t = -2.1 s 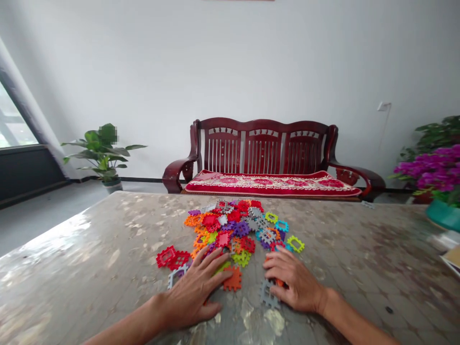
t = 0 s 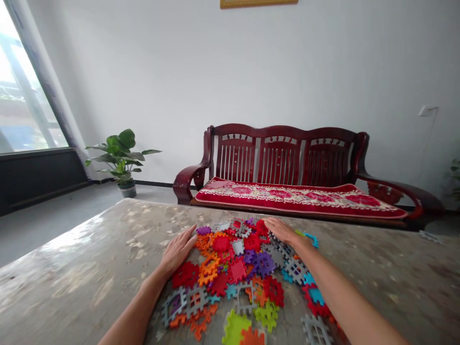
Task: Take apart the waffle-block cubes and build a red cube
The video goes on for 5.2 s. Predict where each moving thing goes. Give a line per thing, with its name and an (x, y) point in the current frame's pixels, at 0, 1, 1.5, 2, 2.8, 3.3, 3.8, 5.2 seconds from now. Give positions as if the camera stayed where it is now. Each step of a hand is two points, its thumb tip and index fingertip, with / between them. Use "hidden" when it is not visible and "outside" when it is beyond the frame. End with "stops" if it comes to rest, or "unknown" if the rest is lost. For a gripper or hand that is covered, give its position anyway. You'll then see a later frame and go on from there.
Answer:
pile of colorful waffle blocks: (237, 273) (237, 279) (236, 282) (247, 280) (261, 285) (249, 279) (255, 282) (194, 287)
left hand: (195, 236)/(196, 226) (200, 241)/(202, 229) (198, 237)/(204, 232) (199, 234)/(202, 223) (248, 243)/(246, 230) (316, 254)/(305, 239) (286, 230)/(274, 222) (235, 236)/(235, 225)
right hand: (265, 222)/(262, 221) (226, 223)/(227, 222) (250, 229)/(243, 226) (300, 251)/(297, 243) (313, 260)/(306, 249) (328, 279)/(320, 264) (323, 310)/(319, 279) (231, 293)/(240, 262)

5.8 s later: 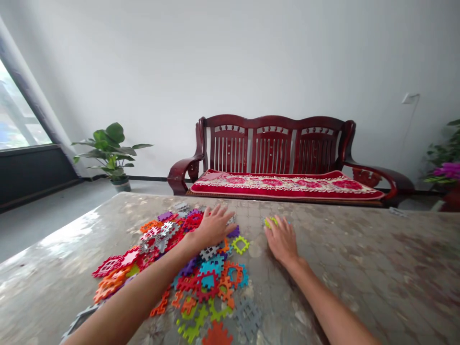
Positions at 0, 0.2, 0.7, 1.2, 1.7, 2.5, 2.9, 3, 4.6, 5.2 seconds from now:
pile of colorful waffle blocks: (183, 264) (176, 263) (174, 264) (176, 261) (173, 264) (156, 271) (154, 268) (151, 267) (156, 274) (139, 276)
light blue waffle frame piece: (273, 230) (269, 231) (259, 234) (254, 238) (245, 243) (221, 241) (216, 242) stops
left hand: (235, 227)/(237, 218) (275, 292)/(276, 261) (248, 306)/(256, 275) (244, 228)/(240, 220) (229, 227)/(228, 218) (207, 227)/(207, 217) (206, 213)/(207, 208) (210, 210)/(210, 203) (179, 212)/(178, 207) (241, 267)/(233, 248)
right hand: (266, 229)/(265, 219) (271, 226)/(271, 218) (264, 228)/(261, 222) (250, 273)/(254, 236) (234, 295)/(244, 243) (202, 283)/(219, 241) (215, 253)/(222, 235) (234, 237)/(234, 229) (236, 212)/(236, 209) (251, 221)/(247, 217)

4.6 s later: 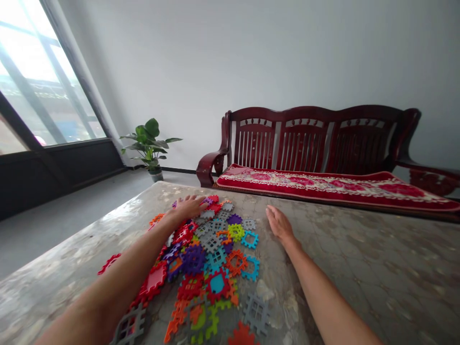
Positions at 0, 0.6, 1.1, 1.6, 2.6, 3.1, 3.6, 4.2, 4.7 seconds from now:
pile of colorful waffle blocks: (190, 261) (181, 261) (175, 258) (175, 254) (176, 260) (175, 261) stops
light blue waffle frame piece: (249, 240) (250, 238) (242, 232) stops
left hand: (212, 205)/(210, 199) (279, 271)/(268, 248) (256, 258)/(251, 246) (259, 229)/(254, 217) (275, 270)/(271, 250) (263, 264)/(264, 248) (258, 277)/(263, 255) (275, 270)/(272, 250) (274, 263)/(271, 244)
right hand: (268, 210)/(266, 207) (286, 221)/(279, 216) (294, 224)/(289, 218) (329, 243)/(327, 232) (329, 242)/(327, 232) (330, 242)/(327, 232) (330, 241)/(327, 232) (331, 240)/(327, 232) (339, 252)/(337, 238)

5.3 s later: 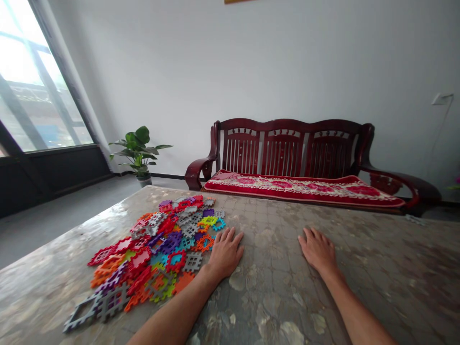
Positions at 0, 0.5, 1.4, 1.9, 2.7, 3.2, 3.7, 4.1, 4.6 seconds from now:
left hand: (242, 247)/(244, 235) (243, 247)/(243, 235) (243, 248)/(244, 236) (243, 247)/(243, 236) (243, 249)/(243, 233) (248, 245)/(243, 228) (250, 233)/(245, 221) (243, 228)/(246, 223) (239, 226)/(245, 221)

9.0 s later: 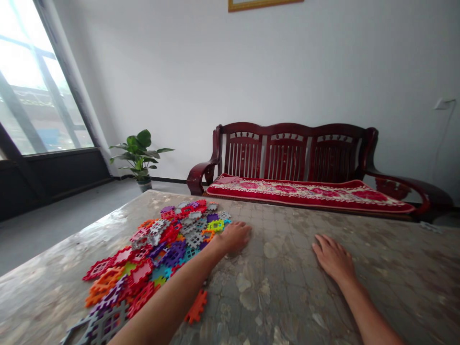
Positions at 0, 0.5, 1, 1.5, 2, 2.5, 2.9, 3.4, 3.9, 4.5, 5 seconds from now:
pile of colorful waffle blocks: (160, 262) (163, 260) (164, 261) (168, 262) (180, 264) (198, 267) (211, 265) (216, 263) (213, 262) (219, 255) (226, 250)
left hand: (248, 238)/(252, 231) (158, 208)/(162, 205) (141, 222)/(147, 221) (152, 234)/(157, 225) (160, 240)/(159, 232) (170, 239)/(166, 234) (179, 239)/(173, 236) (186, 236)/(179, 229) (189, 225)/(189, 219) (207, 227)/(209, 217) (223, 242)/(226, 232)
right hand: (317, 243)/(316, 236) (317, 246)/(316, 239) (252, 234)/(252, 224) (215, 233)/(216, 226) (226, 239)/(225, 232) (239, 241)/(237, 233) (252, 241)/(250, 232) (251, 251)/(250, 234) (231, 306)/(223, 272) outside outside/(233, 312)

